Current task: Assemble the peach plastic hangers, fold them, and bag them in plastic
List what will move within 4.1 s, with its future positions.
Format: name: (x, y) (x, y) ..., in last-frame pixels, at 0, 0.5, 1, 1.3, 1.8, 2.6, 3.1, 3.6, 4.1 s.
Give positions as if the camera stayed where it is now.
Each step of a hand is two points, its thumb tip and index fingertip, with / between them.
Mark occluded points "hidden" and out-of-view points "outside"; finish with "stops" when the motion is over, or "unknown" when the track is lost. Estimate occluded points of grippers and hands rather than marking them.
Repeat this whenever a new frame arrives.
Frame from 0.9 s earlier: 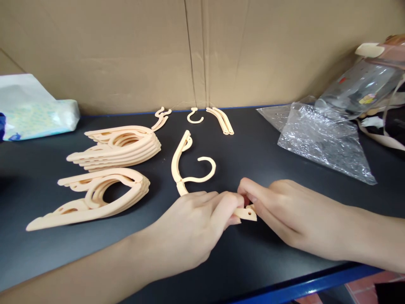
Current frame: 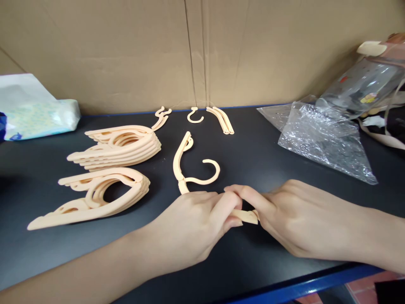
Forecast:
peach folding hanger: (184, 187) (203, 199) (201, 198) (204, 194) (209, 192) (224, 181) (227, 173) (225, 173) (227, 176)
peach notched hanger end piece: (257, 214) (274, 206) (258, 190) (243, 170) (234, 178) (247, 165) hidden hidden hidden
left hand: (240, 216)/(233, 221) (209, 178)/(211, 160) (199, 174)/(202, 150) (203, 175)/(202, 155) (210, 177)/(200, 156) (195, 177)/(211, 157) (204, 183)/(213, 159) (213, 185)/(214, 160) (226, 193)/(222, 153)
right hand: (262, 207)/(236, 200) (246, 235)/(274, 209) (253, 227)/(264, 225) (249, 198)/(252, 194) (252, 191)/(248, 186) (259, 164)/(235, 156) (250, 167)/(239, 161) (238, 194)/(235, 165) (244, 185)/(230, 159)

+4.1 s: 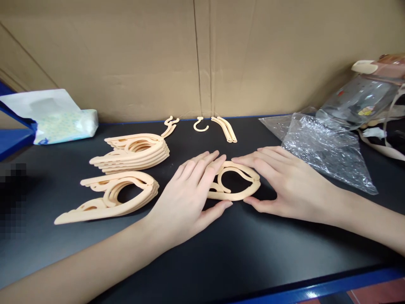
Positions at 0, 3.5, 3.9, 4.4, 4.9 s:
peach folding hanger: (230, 181) (103, 193) stops
peach notched hanger end piece: (167, 127) (167, 127) (167, 127) (167, 127) (179, 133)
peach notched hanger end piece: (172, 128) (172, 128) (172, 128) (172, 128) (183, 133)
left hand: (229, 198)/(226, 160) (187, 219)/(203, 189) (215, 195)/(217, 175) (210, 195)/(215, 177) (211, 196)/(216, 177)
right hand: (246, 191)/(233, 165) (241, 200)/(230, 186) (237, 187)/(228, 181) (179, 135)/(166, 123) (203, 142)/(178, 139)

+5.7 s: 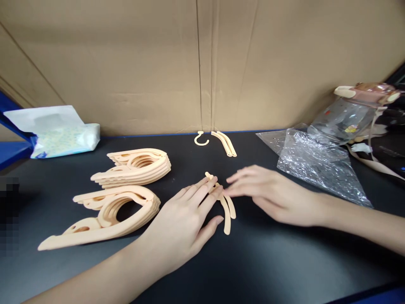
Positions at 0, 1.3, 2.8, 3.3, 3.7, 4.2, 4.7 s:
peach notched hanger end piece: (225, 211) (226, 220) (235, 245) stops
peach notched hanger end piece: (228, 198) (226, 211) (238, 232) stops
peach hanger hook: (201, 139) (209, 181) (240, 216) (240, 216) (245, 218) (239, 200) (254, 153)
peach curved hanger arm: (223, 142) (223, 142) (222, 172) (223, 172) (224, 172) (223, 178) (235, 174)
peach curved hanger arm: (228, 142) (228, 142) (224, 167) (226, 169) (230, 175) stops
left hand: (218, 215)/(223, 191) (216, 212)/(217, 188) (228, 221)/(224, 196) (201, 203)/(218, 193) (201, 197)/(208, 179) (208, 191)/(204, 188) (210, 176)/(211, 171)
right hand: (252, 193)/(223, 197) (241, 197)/(216, 192) (240, 179)/(227, 166) (244, 178)/(231, 175) (245, 202)/(233, 199) (249, 193)/(245, 195) (262, 161)/(260, 154)

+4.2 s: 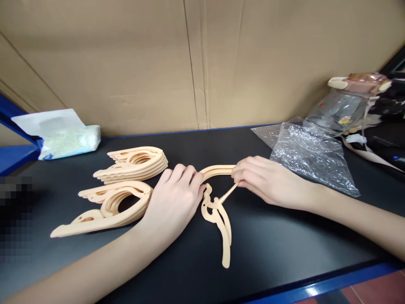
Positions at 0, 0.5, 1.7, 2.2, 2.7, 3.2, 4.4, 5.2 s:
peach hanger hook: (229, 192) (242, 147) (231, 170) (222, 167) (221, 173) (219, 182) (226, 177) (209, 163)
peach curved hanger arm: (215, 172) (227, 168) (181, 224) (206, 194) (197, 210) (200, 203) (194, 208) (202, 196)
left hand: (201, 185)/(198, 182) (202, 170)/(204, 165) (216, 183)/(211, 172) (223, 192)/(217, 188) (222, 206)/(215, 224) (225, 205)/(219, 216) (222, 208)/(221, 206) (217, 189)/(217, 185)
right hand: (238, 184)/(235, 187) (250, 155)/(250, 148) (232, 196)/(233, 189) (234, 183)/(226, 178) (235, 193)/(237, 189) (234, 197)/(230, 188) (230, 210)/(226, 198) (241, 173)/(227, 168)

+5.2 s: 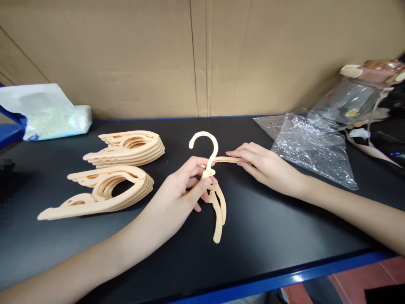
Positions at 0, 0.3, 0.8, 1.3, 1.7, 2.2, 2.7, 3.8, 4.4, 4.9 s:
peach hanger hook: (208, 149) (193, 141) (207, 158) (213, 167) (210, 163) (205, 153) (207, 156) (212, 163) (211, 160) (207, 157)
peach curved hanger arm: (199, 183) (188, 186) (187, 208) (188, 219) (189, 217) (190, 209) (192, 211) (192, 213) (196, 210) (197, 208)
peach curved hanger arm: (225, 159) (228, 161) (236, 179) (236, 186) (236, 186) (235, 185) (235, 184) (236, 188) (236, 187) (237, 185)
left hand: (215, 176)/(215, 173) (206, 162)/(204, 172) (215, 175)/(219, 180) (222, 185)/(223, 189) (222, 185)/(217, 191) (218, 173)/(215, 188) (217, 174)/(210, 189) (227, 184)/(219, 189) (224, 180)/(213, 188) (221, 175)/(213, 185)
right hand: (241, 162)/(226, 156) (245, 155)/(232, 157) (233, 188)/(252, 180) (233, 196)/(256, 184) (231, 194)/(253, 186) (228, 191)/(255, 190) (226, 192)/(253, 189) (229, 199)/(257, 185) (226, 195)/(254, 193) (224, 191)/(254, 191)

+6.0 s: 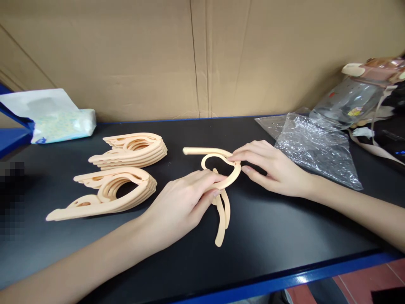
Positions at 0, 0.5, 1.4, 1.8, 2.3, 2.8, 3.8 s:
peach notched hanger end piece: (221, 215) (221, 215) (221, 215) (208, 213) (209, 190) (198, 189) (205, 200)
peach hanger hook: (214, 160) (216, 156) (224, 144) (230, 149) (233, 152) (237, 153) (232, 152)
peach curved hanger arm: (220, 184) (221, 179) (219, 159) (229, 162) (231, 171) (235, 177) (232, 190)
peach curved hanger arm: (211, 151) (214, 151) (224, 139) (230, 143) (231, 146) (237, 148) (233, 147)
left hand: (218, 189)/(227, 186) (215, 183)/(226, 176) (214, 188)/(208, 182) (210, 186)/(211, 188) (196, 202)/(209, 196) (211, 190)/(195, 200) (215, 200)/(201, 212)
right hand: (244, 167)/(229, 164) (238, 173)/(229, 165) (243, 158)/(234, 151) (252, 153)/(245, 156) (238, 172)/(232, 173) (240, 183)/(245, 183) (235, 199)/(243, 194)

